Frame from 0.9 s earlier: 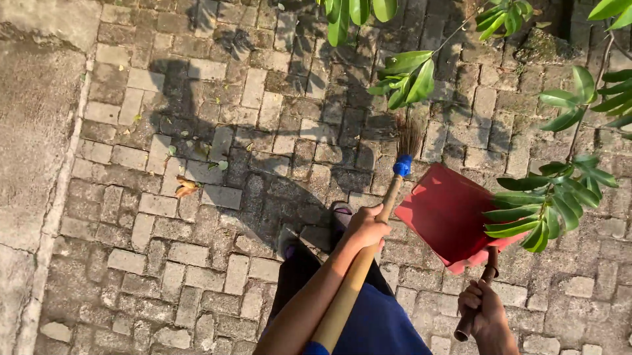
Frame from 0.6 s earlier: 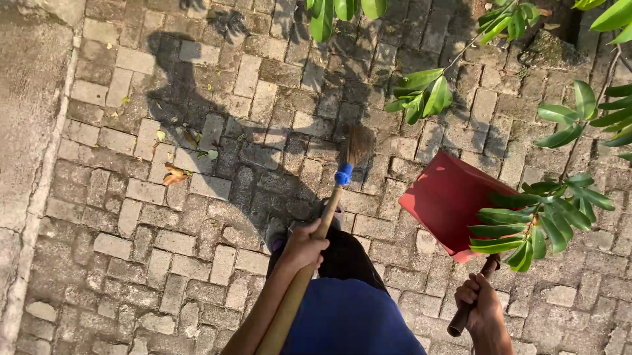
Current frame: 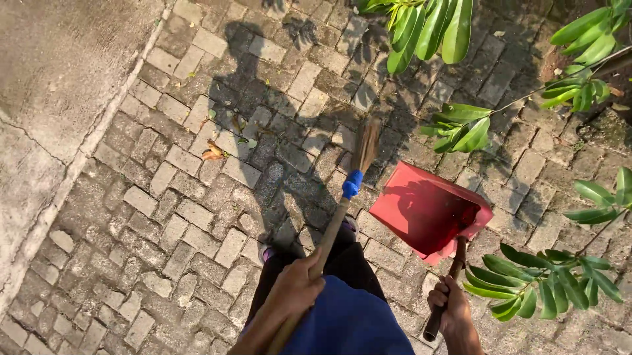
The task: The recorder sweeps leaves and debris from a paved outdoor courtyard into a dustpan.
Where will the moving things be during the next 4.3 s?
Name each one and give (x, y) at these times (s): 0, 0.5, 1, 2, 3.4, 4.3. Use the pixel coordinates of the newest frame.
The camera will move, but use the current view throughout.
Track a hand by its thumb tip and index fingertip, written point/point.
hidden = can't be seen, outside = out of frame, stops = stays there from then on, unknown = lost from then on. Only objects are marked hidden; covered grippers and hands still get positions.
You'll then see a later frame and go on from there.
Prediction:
broom with wooden handle and blue collar: (335, 224) (263, 226) (197, 233) (163, 181) (71, 77) (107, 54)
red dustpan with dark handle: (433, 213) (447, 232) (374, 223) (331, 180) (316, 124) (295, 69)
left hand: (323, 281)/(321, 246) (258, 255)/(259, 230) (179, 277)/(191, 245) (152, 201)/(169, 180) (52, 105)/(70, 89) (83, 79)/(100, 64)
right hand: (446, 275)/(445, 281) (447, 293)/(451, 300) (379, 283)/(376, 289) (343, 237)/(339, 242) (317, 177)/(311, 182) (283, 131)/(283, 134)

